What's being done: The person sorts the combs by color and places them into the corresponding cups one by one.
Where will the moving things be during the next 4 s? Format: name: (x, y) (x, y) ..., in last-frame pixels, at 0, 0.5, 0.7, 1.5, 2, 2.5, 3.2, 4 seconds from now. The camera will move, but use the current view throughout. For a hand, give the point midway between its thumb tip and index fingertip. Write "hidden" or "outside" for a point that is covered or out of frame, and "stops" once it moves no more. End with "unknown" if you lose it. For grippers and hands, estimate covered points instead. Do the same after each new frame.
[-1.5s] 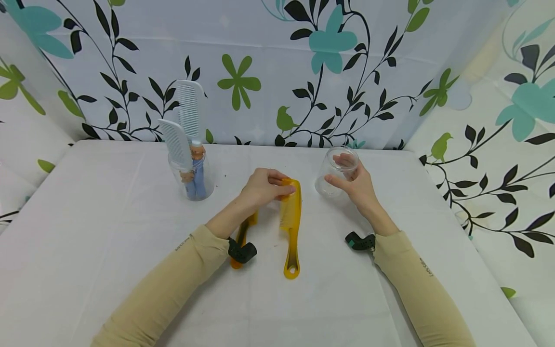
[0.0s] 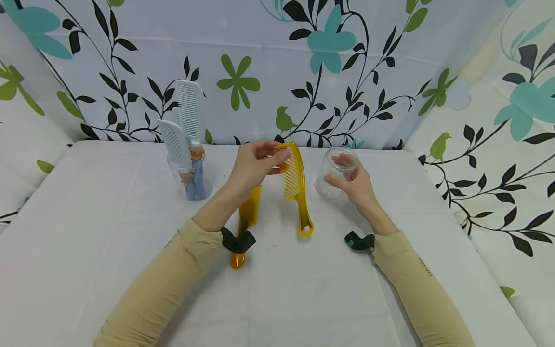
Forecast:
yellow comb with a hole in the handle: (298, 190) (300, 167) (301, 162) (306, 131) (311, 129) (315, 132) (326, 148) (334, 154)
left hand: (284, 150) (276, 132) (274, 128) (270, 109) (277, 108) (286, 114) (304, 129) (319, 135)

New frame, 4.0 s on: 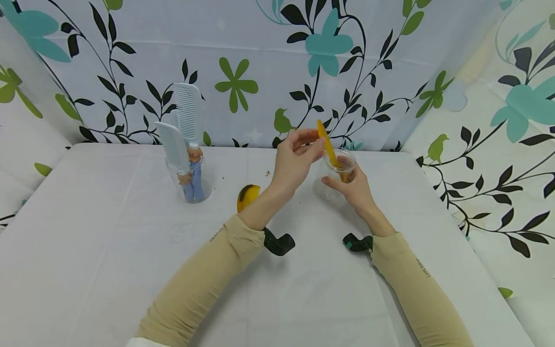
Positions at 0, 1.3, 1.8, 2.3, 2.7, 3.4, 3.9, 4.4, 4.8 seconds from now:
yellow comb with a black stripe: (246, 198) (246, 198) (246, 198) (246, 198) (246, 198) (246, 198) (246, 198) (243, 225) (242, 226)
left hand: (317, 137) (301, 153) (286, 162) (273, 170) (264, 177) (257, 187) (246, 190) (243, 194) (243, 196)

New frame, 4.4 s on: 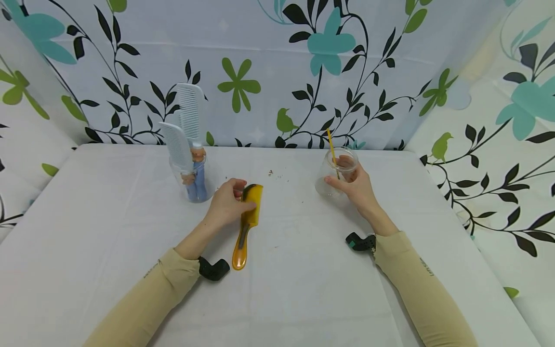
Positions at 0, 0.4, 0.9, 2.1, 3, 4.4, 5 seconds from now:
yellow comb with a black stripe: (245, 225) (245, 225) (246, 225) (249, 222) (250, 216) (267, 191) (283, 174)
left hand: (246, 194) (246, 196) (247, 197) (249, 198) (253, 191) (262, 166) (272, 151)

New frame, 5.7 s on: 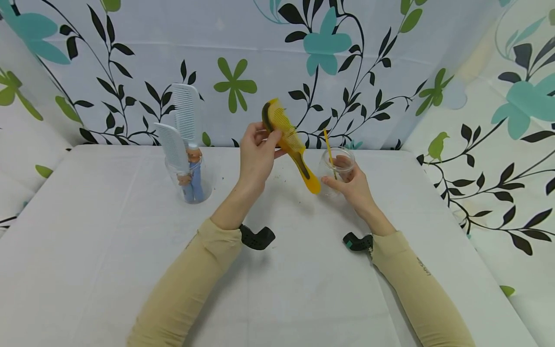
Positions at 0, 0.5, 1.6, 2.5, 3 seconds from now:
yellow comb with a black stripe: (291, 146) (291, 136) (295, 119) (320, 134) (326, 141)
left hand: (273, 129) (270, 120) (273, 108) (304, 126) (312, 132)

